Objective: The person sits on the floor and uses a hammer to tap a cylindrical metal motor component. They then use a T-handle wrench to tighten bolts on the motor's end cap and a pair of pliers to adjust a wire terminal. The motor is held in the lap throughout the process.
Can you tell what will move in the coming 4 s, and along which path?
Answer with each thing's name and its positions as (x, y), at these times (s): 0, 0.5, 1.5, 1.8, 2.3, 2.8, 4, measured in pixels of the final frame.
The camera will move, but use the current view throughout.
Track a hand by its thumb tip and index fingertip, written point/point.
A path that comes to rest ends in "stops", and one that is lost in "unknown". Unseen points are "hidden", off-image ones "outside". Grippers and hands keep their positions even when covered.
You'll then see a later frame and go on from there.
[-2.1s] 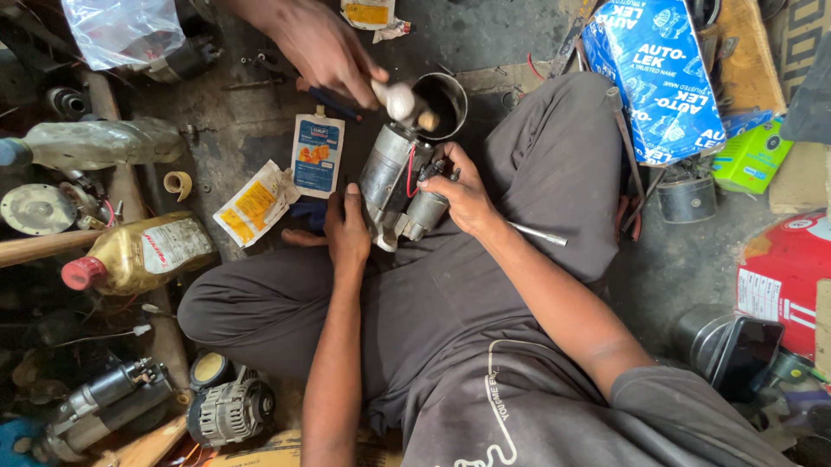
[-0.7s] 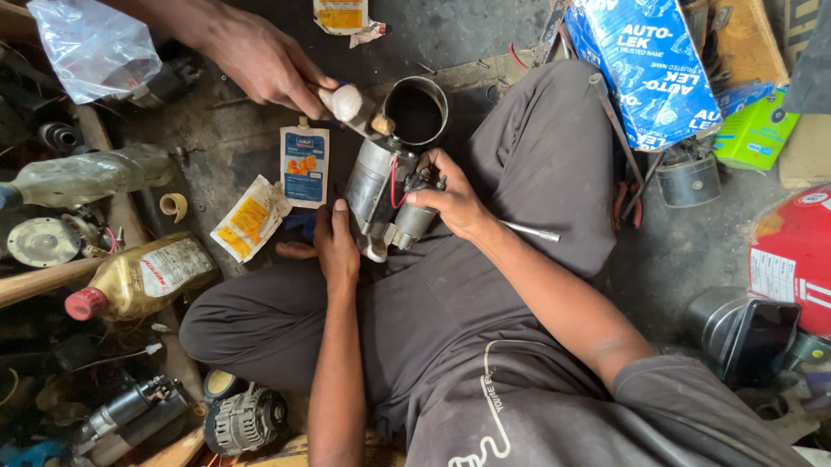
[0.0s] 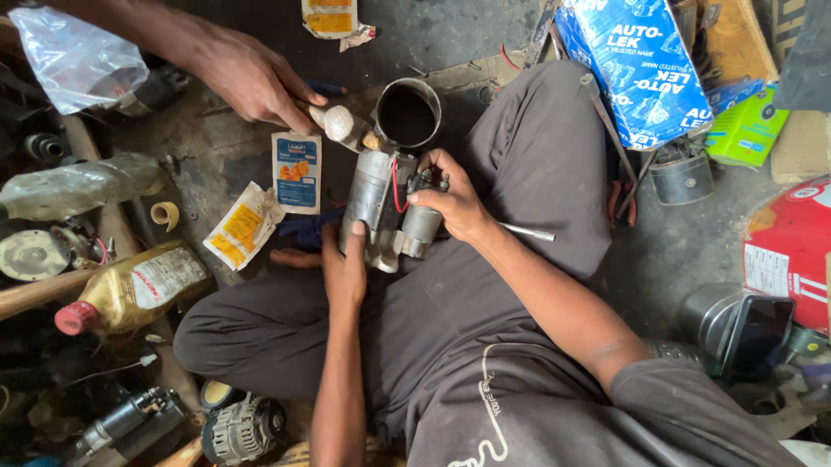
silver cylindrical starter motor: (383, 202) (390, 205) (389, 208) (390, 210) (392, 209) (391, 248) (368, 130)
left hand: (357, 223)/(345, 219) (378, 236)/(362, 226) (377, 240)/(361, 229) (379, 238)/(362, 229) (378, 247)/(367, 236) (337, 238)/(375, 213) (398, 164)/(357, 101)
right hand: (413, 199)/(421, 173) (425, 192)/(424, 171) (425, 192)/(424, 176) (425, 193)/(424, 175) (427, 195)/(427, 176) (424, 280)/(429, 258) (401, 132)/(401, 104)

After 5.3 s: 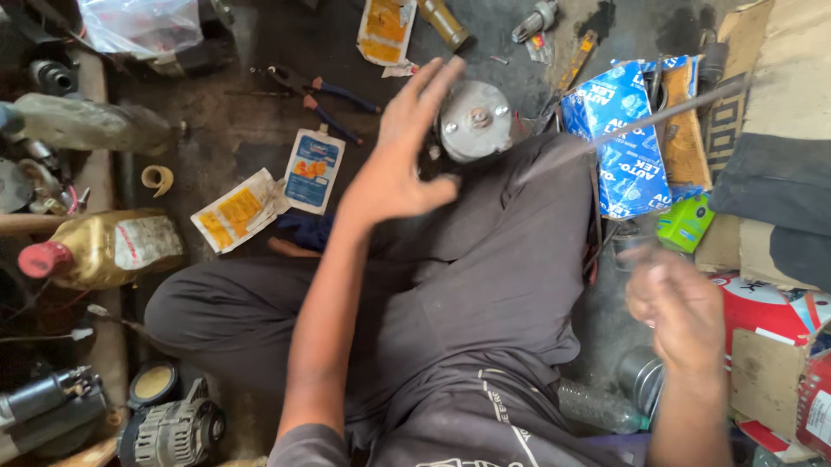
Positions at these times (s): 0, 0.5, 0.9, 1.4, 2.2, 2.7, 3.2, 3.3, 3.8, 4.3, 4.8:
metal T-handle wrench: (639, 175) (591, 159) (563, 172) (563, 170) (555, 175) (555, 174) (616, 193) (579, 235) (484, 311) stops
left hand: (463, 180)/(464, 76) (488, 166)/(467, 105) (486, 164)/(467, 100) (488, 166)/(469, 99) (488, 166)/(468, 101) (487, 165)/(467, 100) (485, 174)/(473, 107) (481, 170)/(477, 113) (477, 143)/(495, 107) (459, 121)/(438, 80) (467, 126)/(450, 96)
right hand: (654, 259)/(625, 248) (589, 225)/(573, 214) (570, 231)/(553, 220) (568, 233)/(552, 224) (557, 238)/(542, 226) (557, 236)/(543, 226) (596, 241)/(588, 252) (570, 281)/(572, 293) (535, 189)/(560, 152) (485, 132)/(505, 94) (489, 126)/(505, 100)

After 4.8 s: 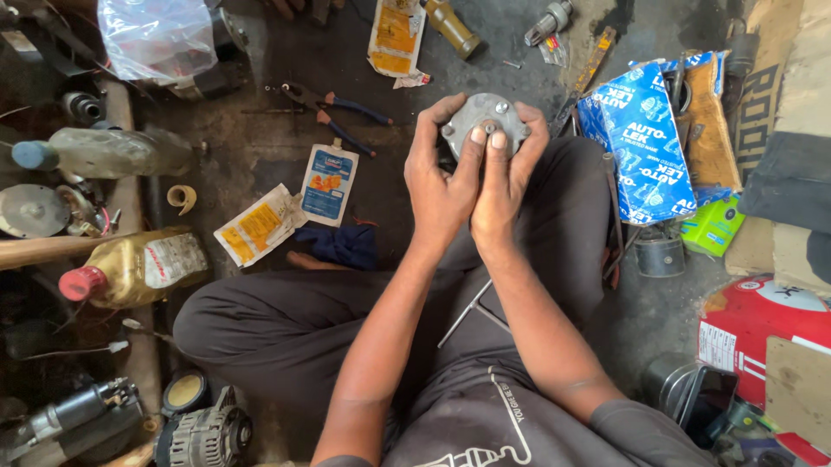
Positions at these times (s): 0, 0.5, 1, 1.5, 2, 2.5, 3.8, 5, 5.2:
silver cylindrical starter motor: (484, 132) (484, 137) (487, 131) (485, 124) (478, 145) (470, 153) (363, 191) (368, 185) (370, 183)
left hand: (476, 142)/(458, 111) (476, 143)/(471, 107) (482, 132)/(481, 108) (478, 133)/(478, 121) (498, 196)/(417, 115) (455, 221)/(403, 157) (358, 195)/(335, 174) (378, 198)/(348, 168) (386, 201)/(354, 168)
right hand: (500, 139)/(516, 110) (507, 138)/(514, 103) (498, 141)/(511, 103) (498, 139)/(513, 105) (527, 151)/(516, 107) (491, 186)/(495, 105) (370, 192)/(370, 152) (384, 197)/(374, 163) (387, 197)/(379, 167)

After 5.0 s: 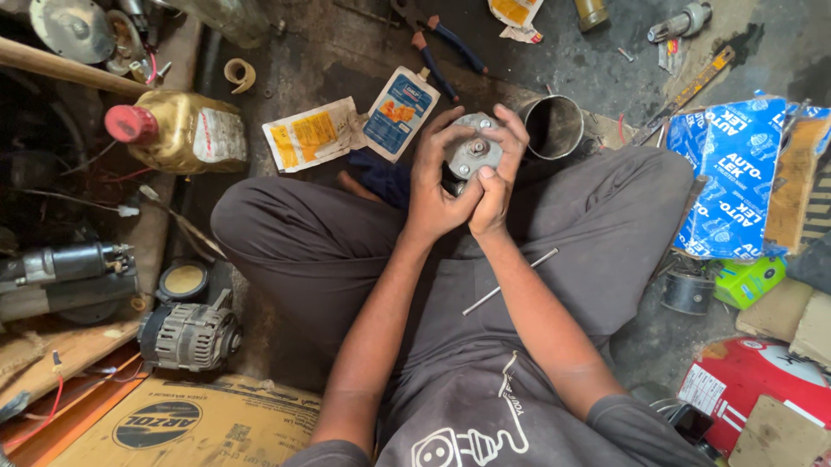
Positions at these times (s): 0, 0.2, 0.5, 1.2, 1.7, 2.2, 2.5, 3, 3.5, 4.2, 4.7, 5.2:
silver cylindrical starter motor: (474, 150) (478, 146) (481, 147) (441, 173) (440, 170) (443, 168) (452, 174) (447, 173) (451, 174) (461, 184) (458, 194) (455, 193)
blue-handled pliers: (428, 35) (428, 35) (428, 35) (428, 35) (426, 38) (568, 178) (546, 195) (501, 175) (505, 178) (513, 188) stops
left hand: (479, 168)/(465, 124) (488, 174)/(475, 127) (489, 184)/(476, 134) (471, 187)/(439, 126) (475, 168)/(422, 115) (485, 169)/(430, 118) (486, 173)/(426, 125) (484, 177)/(429, 126) (487, 177)/(430, 126) (487, 187)/(452, 122) (476, 198)/(465, 148) (476, 193)/(460, 142)
right hand: (485, 169)/(485, 129) (486, 170)/(487, 135) (483, 167)/(488, 149) (495, 127)/(490, 97) (447, 77)/(452, 38) (569, 232)/(573, 194) (554, 223)/(545, 199) (504, 193)/(508, 152) (507, 197)/(510, 161) (503, 200)/(523, 166) (507, 203)/(516, 185) (513, 205)/(509, 185)

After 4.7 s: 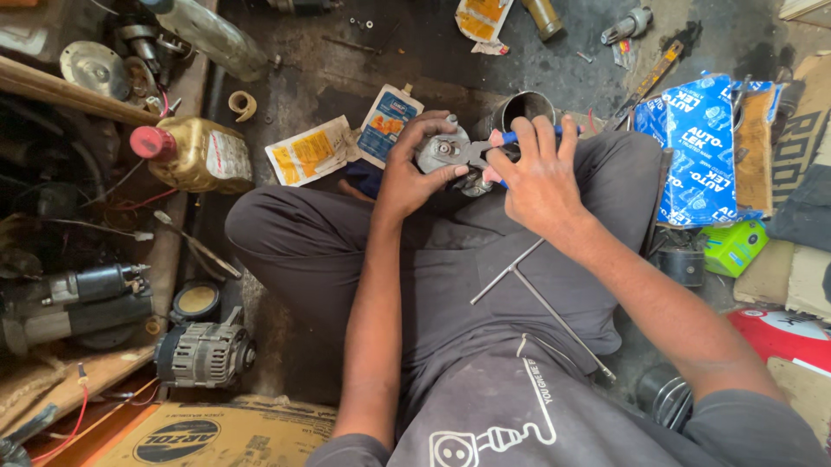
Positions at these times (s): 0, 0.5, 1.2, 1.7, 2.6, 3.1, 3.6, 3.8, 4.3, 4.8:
silver cylindrical starter motor: (445, 152) (443, 153) (446, 154) (453, 158) (464, 158) (464, 158) (464, 158) (505, 146) (506, 139) (495, 154)
blue-handled pliers: (493, 154) (490, 156) (494, 152) (492, 153) (497, 158) (493, 164) (529, 185) (535, 149) (541, 149) (535, 140)
left hand: (463, 173)/(447, 128) (463, 169)/(443, 124) (466, 170)/(446, 124) (474, 171)/(458, 138) (536, 175)/(563, 111) (533, 196)/(569, 113) (516, 214)/(539, 148) (446, 192)/(430, 117) (466, 194)/(452, 147) (480, 199)/(450, 167)
right hand: (491, 173)/(496, 155) (497, 175)/(490, 157) (490, 171)/(498, 151) (530, 189)/(530, 104) (548, 207)/(555, 126) (544, 201)/(547, 126) (549, 212)/(562, 141) (549, 212)/(573, 157) (565, 211)/(558, 174) (582, 190)/(560, 175)

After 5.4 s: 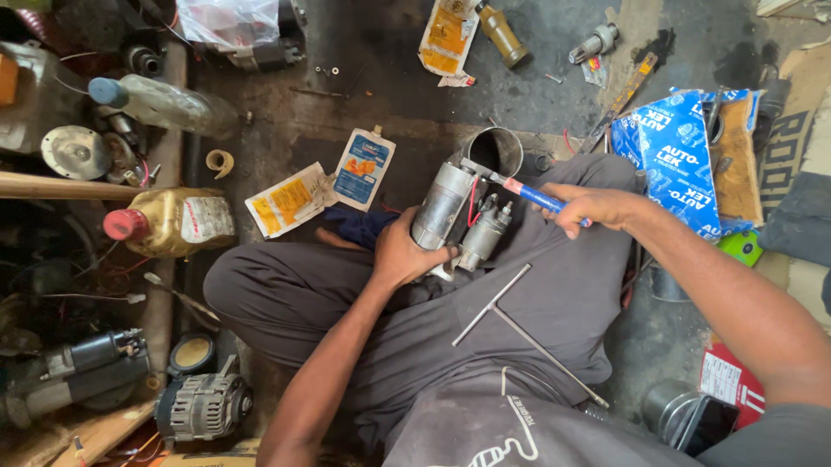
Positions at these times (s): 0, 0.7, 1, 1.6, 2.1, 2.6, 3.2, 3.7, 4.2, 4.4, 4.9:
silver cylindrical starter motor: (452, 214) (445, 230) (448, 236) (447, 235) (450, 231) (453, 236) (454, 231) (457, 230) (454, 231) (459, 229) (437, 274)
blue-handled pliers: (514, 185) (510, 184) (511, 183) (511, 188) (516, 186) (519, 191) (519, 188) (518, 189) (518, 188) (522, 186) (516, 260)
right hand: (568, 232)/(541, 214) (567, 229)/(537, 210) (566, 230)/(538, 211) (563, 237)/(534, 217) (574, 233)/(538, 212) (575, 241)/(539, 218) (573, 239)/(546, 219) (575, 240)/(542, 219) (575, 242)/(540, 221) (572, 240)/(540, 216) (561, 316)/(557, 227)

